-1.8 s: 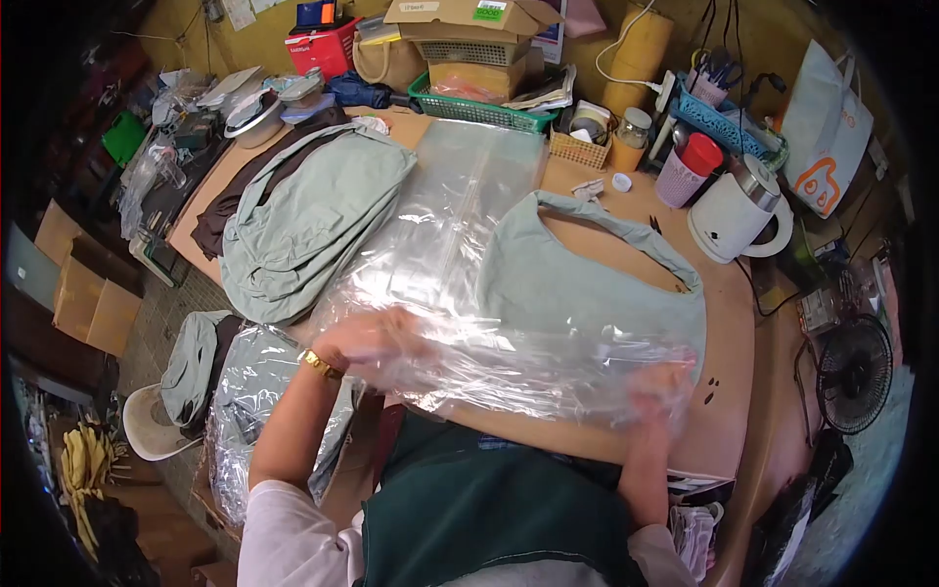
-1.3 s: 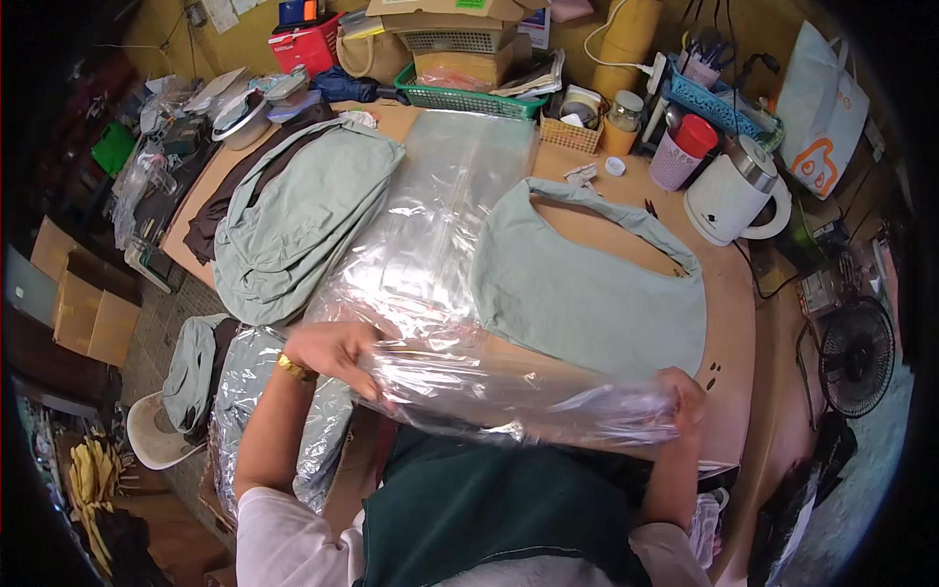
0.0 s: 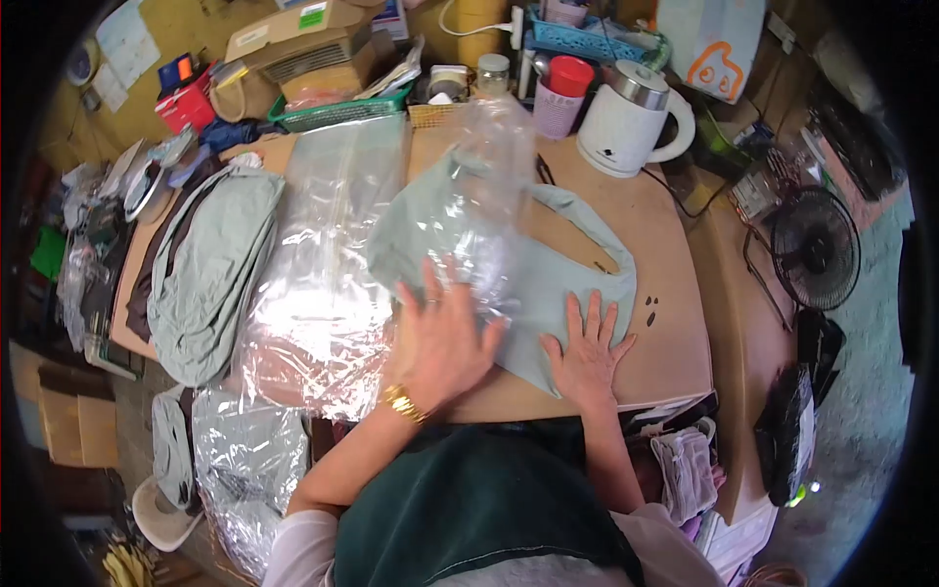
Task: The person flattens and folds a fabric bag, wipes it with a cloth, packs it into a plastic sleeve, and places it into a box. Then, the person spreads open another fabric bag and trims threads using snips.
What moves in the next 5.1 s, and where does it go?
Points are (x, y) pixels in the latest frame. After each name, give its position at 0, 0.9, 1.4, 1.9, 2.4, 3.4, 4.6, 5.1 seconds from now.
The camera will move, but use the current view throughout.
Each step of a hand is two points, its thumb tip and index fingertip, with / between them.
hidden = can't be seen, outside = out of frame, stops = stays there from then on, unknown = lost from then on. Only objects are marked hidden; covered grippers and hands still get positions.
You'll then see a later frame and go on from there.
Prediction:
pale green fabric shoulder bag: (521, 286) (516, 344) (454, 249) (481, 269) (354, 227) (495, 347) (511, 268) (523, 266)
clear plastic sleeve: (477, 220) (483, 262) (301, 298) (271, 260) (365, 203) (469, 337) (520, 279) (522, 287)
left hand: (492, 321)/(457, 277) (465, 372)/(440, 315) (246, 369)/(234, 361) (205, 322)/(210, 267) (402, 313)/(455, 260) (343, 270)/(334, 234) (675, 387)/(715, 357) (448, 362)/(438, 342)
right hand: (544, 346)/(573, 301) (493, 334)/(488, 305) (422, 253)/(407, 226) (485, 243)/(491, 226) (429, 194)/(425, 180) (458, 364)/(433, 342) (478, 245)/(509, 197) (442, 286)/(439, 236)

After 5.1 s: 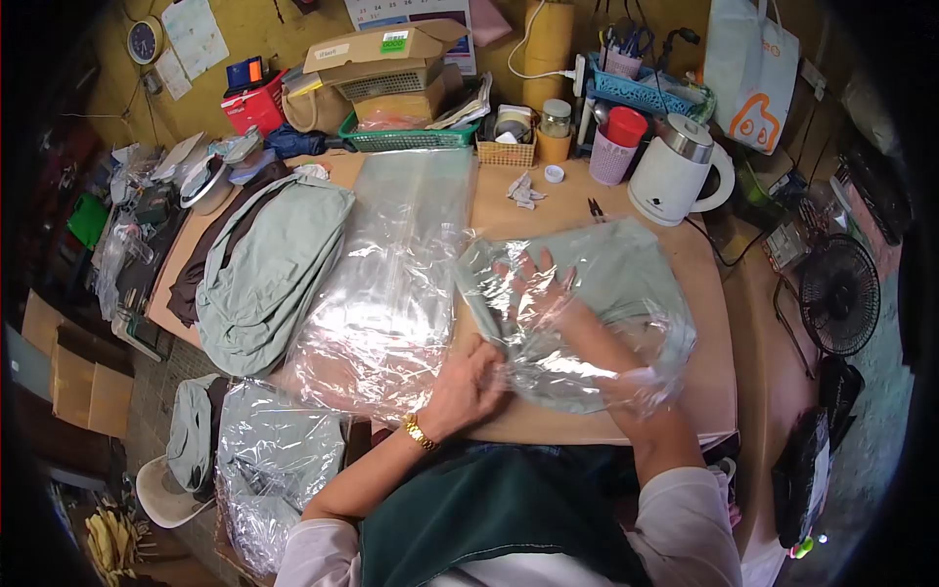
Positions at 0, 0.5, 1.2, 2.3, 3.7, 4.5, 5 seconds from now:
pale green fabric shoulder bag: (580, 301) (585, 342) (616, 365) (587, 343) (361, 296) (364, 351) (389, 353)
clear plastic sleeve: (575, 320) (595, 364) (622, 370) (607, 358) (420, 300) (448, 342) (468, 344)
left hand: (504, 382)/(498, 362) (490, 359)/(484, 331) (535, 406)/(537, 402) (524, 386)/(528, 378) (294, 369)/(311, 361) (264, 373)/(227, 348) (334, 255)/(316, 237)
right hand: (500, 313)/(500, 268) (530, 382)/(517, 317) (619, 319)/(627, 270) (596, 274)/(617, 239) (527, 373)/(522, 343) (604, 366)/(616, 317) (630, 249)/(660, 245)

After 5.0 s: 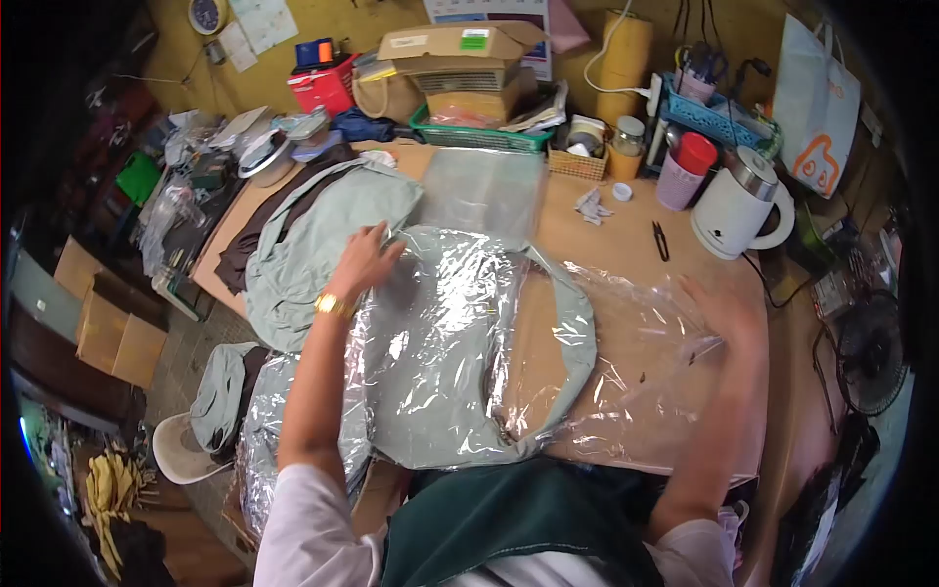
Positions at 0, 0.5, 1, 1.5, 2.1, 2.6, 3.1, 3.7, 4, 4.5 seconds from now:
pale green fabric shoulder bag: (440, 349) (447, 354) (460, 342) (460, 342) (460, 342) (460, 342) (528, 322) (421, 335) (441, 354) (440, 371)
clear plastic sleeve: (521, 352) (527, 351) (543, 350) (543, 350) (543, 350) (535, 344) (589, 250) (487, 322) (506, 346) (508, 349)
left hand: (398, 245)/(381, 226) (409, 210)/(395, 216) (488, 268)/(472, 230) unknown
right hand: (691, 281)/(718, 280) (703, 269)/(704, 269) (615, 393)/(631, 335) (570, 276)/(585, 241) (655, 344)/(697, 327) (677, 351)/(709, 338) (682, 46)/(674, 59) (704, 289)/(710, 285) (687, 343)/(694, 326) (659, 240)/(632, 243)

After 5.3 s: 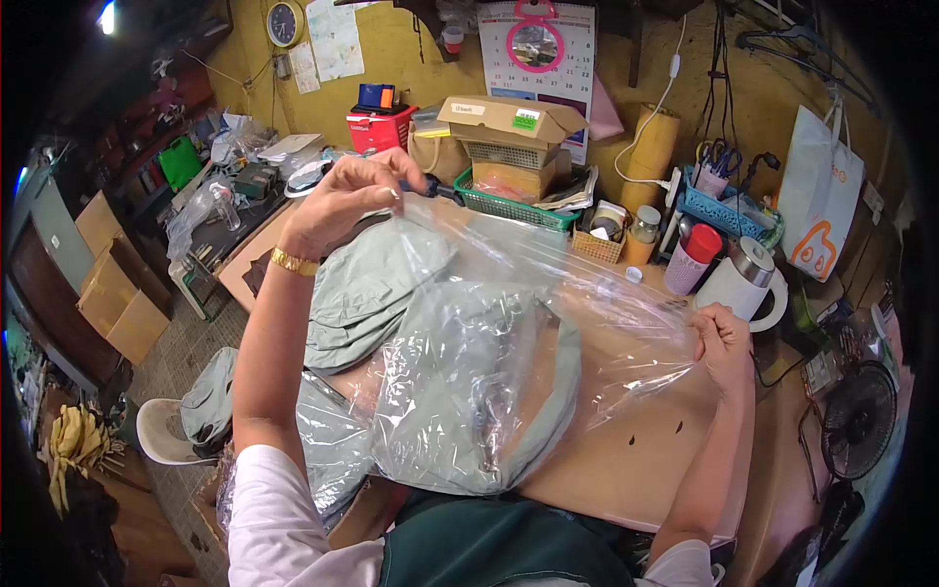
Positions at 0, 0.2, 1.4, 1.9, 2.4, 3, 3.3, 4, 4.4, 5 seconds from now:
clear plastic sleeve: (514, 345) (518, 346) (497, 384) (490, 380) (484, 385) (492, 386) (488, 376) stops
left hand: (393, 199)/(399, 209) (365, 196)/(377, 212) (553, 364)/(576, 293) (540, 396)/(562, 390) (532, 386)/(553, 383) (551, 399)/(544, 396) (547, 406)/(538, 387) (538, 396)/(544, 380) (548, 399)/(563, 377) (543, 375)/(540, 381)
right hand: (688, 320)/(696, 332) (697, 329)/(701, 337) (600, 346)/(605, 341) (606, 342)/(604, 330) (566, 353)/(571, 334) (615, 338)/(619, 321) (553, 389)/(551, 378) (579, 401)/(581, 395) (571, 385)/(581, 390) (598, 391)/(604, 392)

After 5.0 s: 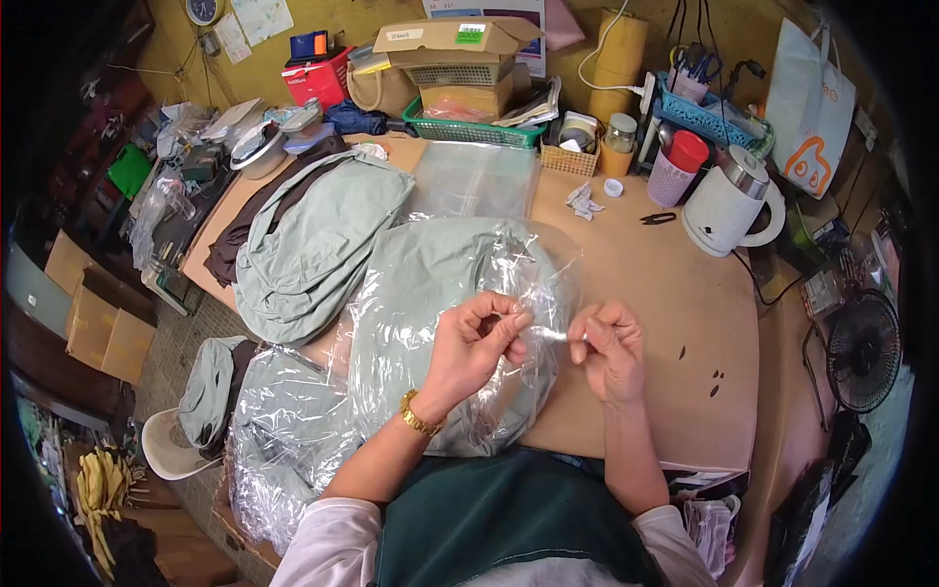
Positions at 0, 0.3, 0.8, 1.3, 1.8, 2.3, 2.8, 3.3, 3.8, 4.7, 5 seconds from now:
pale green fabric shoulder bag: (418, 323) (415, 323) (413, 323) (423, 321) (423, 322) (413, 326) (417, 321) (418, 326) (423, 327) (630, 331) (614, 330)
clear plastic sleeve: (458, 326) (455, 327) (453, 327) (455, 324) (456, 325) (449, 327) (454, 324) (452, 329) (459, 327) (582, 327) (566, 323)
left hand: (522, 316)/(520, 323) (506, 301)/(511, 310) (520, 326)/(508, 277) (541, 356)/(528, 288) (537, 351)/(542, 295) (529, 329)/(529, 314) (539, 352)/(543, 332) (539, 351)/(557, 321) (559, 341)/(552, 287) (457, 250)/(456, 265) (410, 230)/(413, 233)
right hand: (590, 331)/(597, 331) (560, 325)/(565, 303) (559, 333)/(554, 322) (539, 322)/(558, 322) (544, 340)/(544, 326) (558, 341)/(552, 336) (547, 343)/(550, 339) (563, 330)/(556, 343) (602, 309)/(589, 299) (644, 261)/(653, 246) (612, 264)/(627, 263)

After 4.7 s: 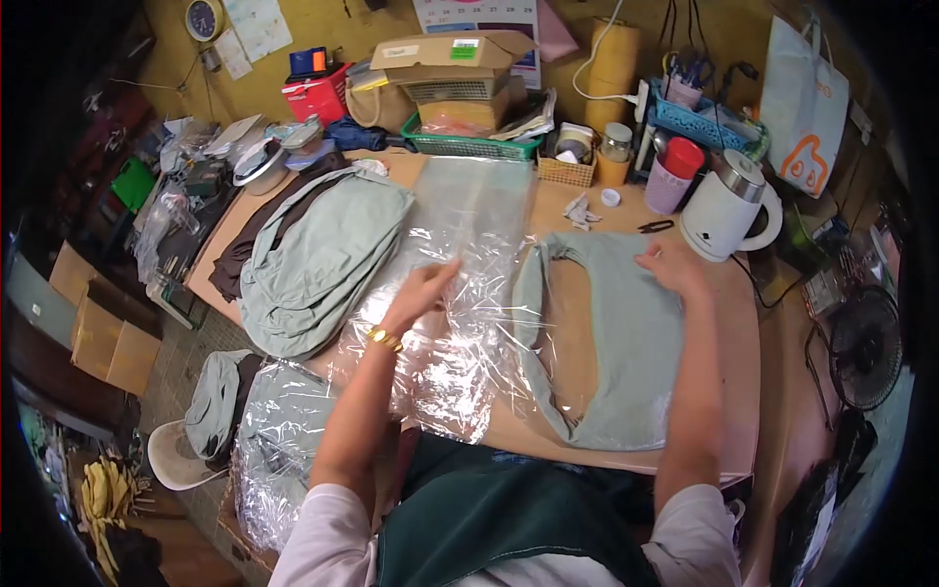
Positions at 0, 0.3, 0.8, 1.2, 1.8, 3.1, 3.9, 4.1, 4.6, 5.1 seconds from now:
pale green fabric shoulder bag: (628, 340) (612, 339) (610, 337) (610, 335) (610, 335) (614, 355) (277, 387) (244, 414) (298, 436) (293, 438)
clear plastic sleeve: (580, 338) (564, 334) (566, 337) (570, 339) (574, 342) (575, 353) (263, 416) (232, 443) (292, 458) (283, 453)
left hand: (456, 265)/(455, 280) (410, 246)/(413, 249) (499, 331)/(494, 344) (467, 349)/(451, 345) (463, 356)/(490, 329) (455, 315)/(430, 288) (176, 456)/(172, 459) (194, 518)/(182, 524) (283, 493)/(261, 494) (263, 435)/(236, 425)
right hand: (640, 270)/(649, 255) (610, 274)/(624, 272) (614, 272)/(623, 273) (616, 268)/(625, 272) (615, 269)/(624, 271) (594, 287)/(601, 260) (424, 313)/(412, 296) (268, 380)/(258, 368) (352, 478)/(334, 447) (358, 496)/(343, 477)

